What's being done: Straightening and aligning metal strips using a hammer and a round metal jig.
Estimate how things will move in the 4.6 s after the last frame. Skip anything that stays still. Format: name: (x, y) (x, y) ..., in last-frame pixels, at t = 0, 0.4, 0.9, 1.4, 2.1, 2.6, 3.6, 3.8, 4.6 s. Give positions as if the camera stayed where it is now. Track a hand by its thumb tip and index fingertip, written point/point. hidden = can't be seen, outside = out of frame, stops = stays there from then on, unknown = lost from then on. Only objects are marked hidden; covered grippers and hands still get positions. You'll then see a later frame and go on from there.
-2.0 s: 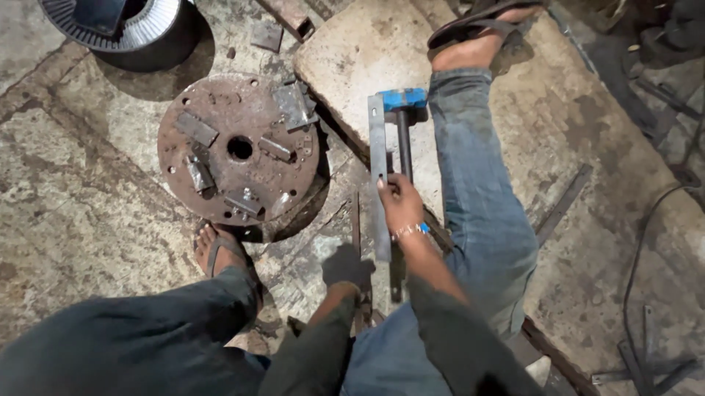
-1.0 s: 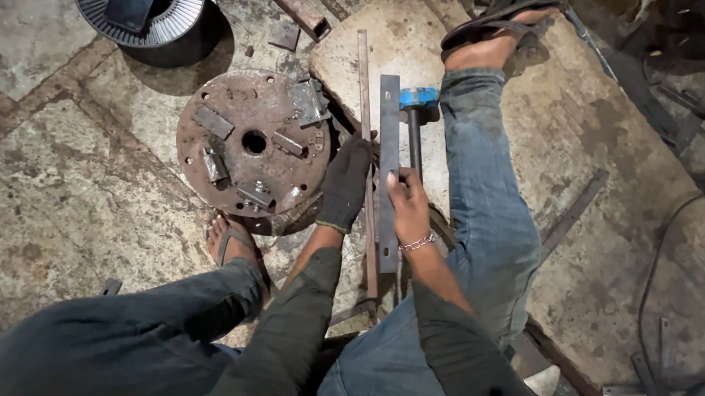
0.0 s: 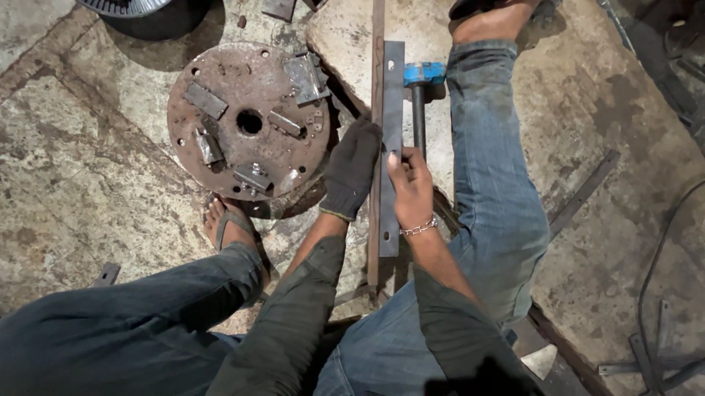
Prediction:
long rusty L-shaped metal square: (376, 143) (375, 141) (375, 141) (373, 142) (375, 140) (363, 136) stops
left hand: (368, 131)/(369, 117) (367, 133)/(369, 117) (364, 135)/(365, 114) (364, 135)/(368, 118) (365, 133)/(367, 115) (355, 127)/(362, 122) (357, 124)/(358, 111) (356, 123)/(358, 108) (355, 127)/(360, 116)
right hand: (390, 159)/(391, 160) (390, 160)/(389, 157) (386, 166)/(388, 155) (383, 167)/(387, 156) (385, 165)/(388, 158) (409, 159)/(400, 134) (381, 163)/(397, 131) stops

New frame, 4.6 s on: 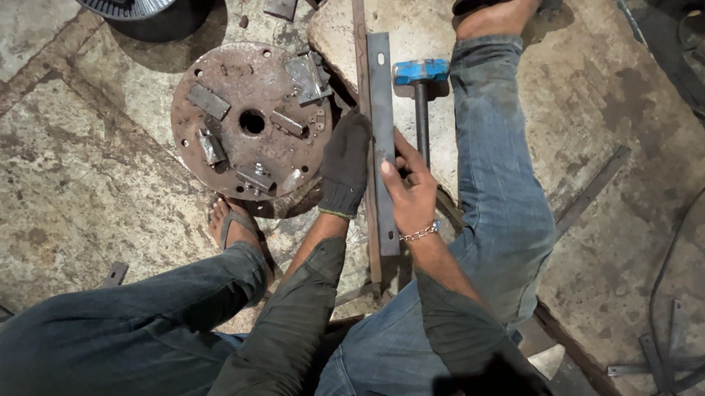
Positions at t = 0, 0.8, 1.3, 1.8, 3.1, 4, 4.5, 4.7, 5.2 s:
gray slotted metal strip: (384, 148) (370, 157) (361, 153) (367, 146) (379, 156) stops
long rusty L-shaped metal square: (368, 140) (354, 150) (356, 144) (360, 142) (364, 148) stops
left hand: (357, 127)/(362, 116) (340, 132)/(350, 120) (346, 130)/(348, 119) (353, 127)/(350, 111) (354, 126)/(359, 116) (352, 125)/(357, 115) (354, 127)/(358, 116) stops
right hand: (382, 163)/(396, 133) (373, 170)/(380, 134) (358, 176)/(368, 142) (373, 171)/(377, 144) (381, 161)/(392, 133) stops

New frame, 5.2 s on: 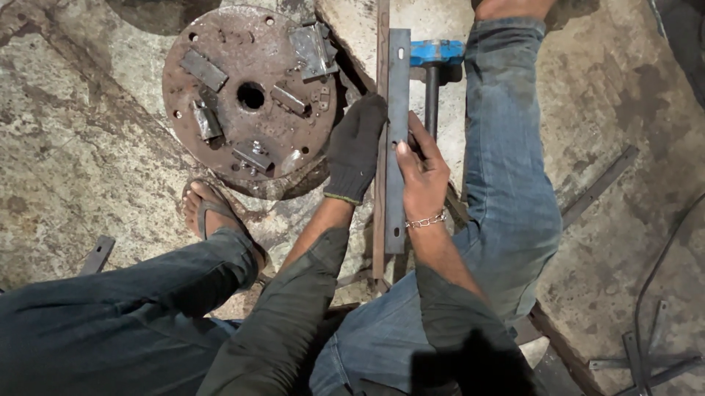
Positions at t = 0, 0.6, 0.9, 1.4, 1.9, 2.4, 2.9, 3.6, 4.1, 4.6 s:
gray slotted metal strip: (398, 142) (398, 142) (399, 143) (399, 145) (399, 142) (398, 142) (395, 144) (354, 140) (280, 157) (264, 142)
long rusty L-shaped metal square: (381, 134) (382, 135) (383, 135) (384, 135) (382, 134) (381, 134) (378, 135) (337, 182) (295, 198) (295, 198)
left hand: (371, 109)/(377, 100) (372, 109)/(376, 98) (374, 111)/(377, 100) (374, 111)/(378, 100) (373, 109)/(374, 96) (373, 106)/(374, 95) (370, 108)/(370, 97) (362, 197)/(351, 192) (257, 175)/(256, 168) (240, 170)/(241, 167)
right hand: (400, 148)/(412, 117) (399, 148)/(413, 118) (401, 150)/(413, 119) (401, 152)/(414, 120) (401, 149)/(415, 118) (401, 150)/(413, 119) (396, 149)/(409, 118) (376, 159)/(375, 141) (319, 138)/(316, 118) (418, 130)/(439, 121)

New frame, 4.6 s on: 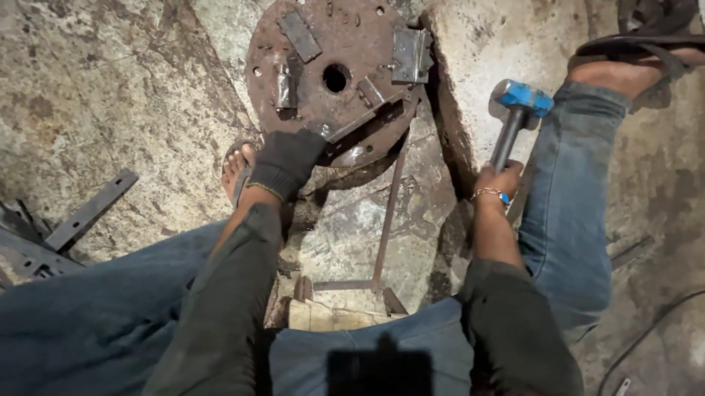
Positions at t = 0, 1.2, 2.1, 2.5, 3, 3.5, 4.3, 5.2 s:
blue-headed hammer: (512, 126) (411, 123) (403, 127) (399, 127) (397, 122) (406, 129) (423, 129) (399, 137)
left hand: (315, 149)/(315, 147) (313, 150)/(315, 146) (332, 151)/(325, 143) (311, 148)/(314, 147) (300, 150)/(300, 147) (324, 143)/(322, 143) (346, 144)/(334, 135) (315, 146)/(312, 143)
right hand: (483, 164)/(506, 163) (409, 169)/(421, 175) (405, 167)/(418, 174) (407, 171)/(421, 170) (397, 167)/(412, 174) (408, 170)/(420, 179) (420, 172)/(429, 178) (403, 180)/(414, 185)

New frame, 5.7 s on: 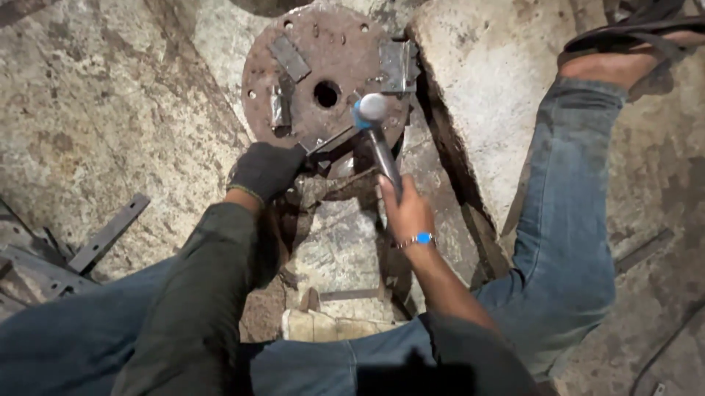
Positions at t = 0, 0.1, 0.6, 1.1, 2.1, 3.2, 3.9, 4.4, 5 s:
gray slotted metal strip: (328, 141) (330, 150) (335, 138) (354, 136) (336, 143) (342, 133) (331, 146) (348, 137) (328, 141)
blue-headed hammer: (378, 140) (370, 148) (384, 150) (391, 148) (378, 158) (416, 137) (373, 153) (388, 147) (385, 152)
left hand: (301, 160)/(299, 156) (298, 164)/(295, 160) (315, 158)/(310, 155) (336, 144)/(334, 142) (313, 164)/(311, 161) (318, 162)/(311, 158) (310, 168)/(304, 164) (333, 146)/(326, 144) (298, 159)/(297, 151)
right hand: (385, 183)/(397, 189) (379, 184)/(398, 188) (388, 192)/(400, 203) (395, 189)/(410, 191) (388, 198)/(402, 199) (413, 182)/(417, 184) (380, 188)/(395, 193) (391, 187)/(402, 194) (389, 193)/(406, 199)

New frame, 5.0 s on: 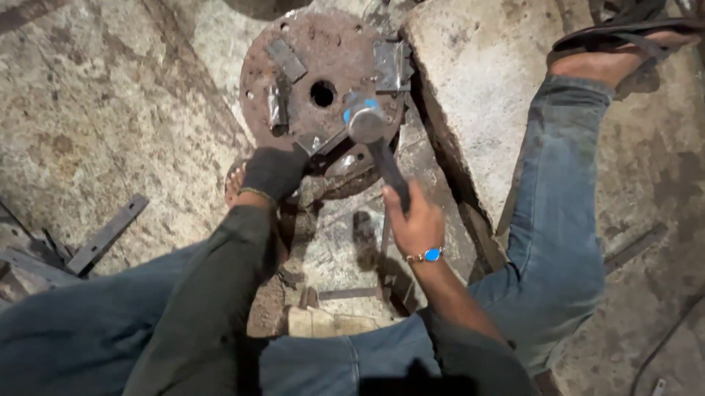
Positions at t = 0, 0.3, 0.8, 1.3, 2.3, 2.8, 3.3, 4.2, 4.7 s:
gray slotted metal strip: (327, 142) (329, 141) (335, 142) (343, 140) (370, 146) (382, 149) (345, 126) (350, 140) (338, 140)
blue-headed hammer: (380, 150) (384, 137) (380, 151) (390, 149) (495, 141) (488, 146) (479, 142) (437, 128) (386, 144)
left hand: (297, 160)/(297, 152) (297, 159)/(300, 145) (316, 160)/(309, 158) (327, 157)/(318, 154) (376, 153)/(365, 155) (375, 153)/(358, 129) (315, 163)/(307, 157) (324, 159)/(319, 155) (317, 158)/(311, 158)
right hand: (385, 190)/(402, 196) (385, 176)/(400, 182) (386, 185)/(399, 193) (392, 183)/(404, 182) (480, 173)/(496, 176) (398, 186)/(394, 183) (452, 170)/(475, 170) (425, 178)/(428, 186) (393, 187)/(408, 183)

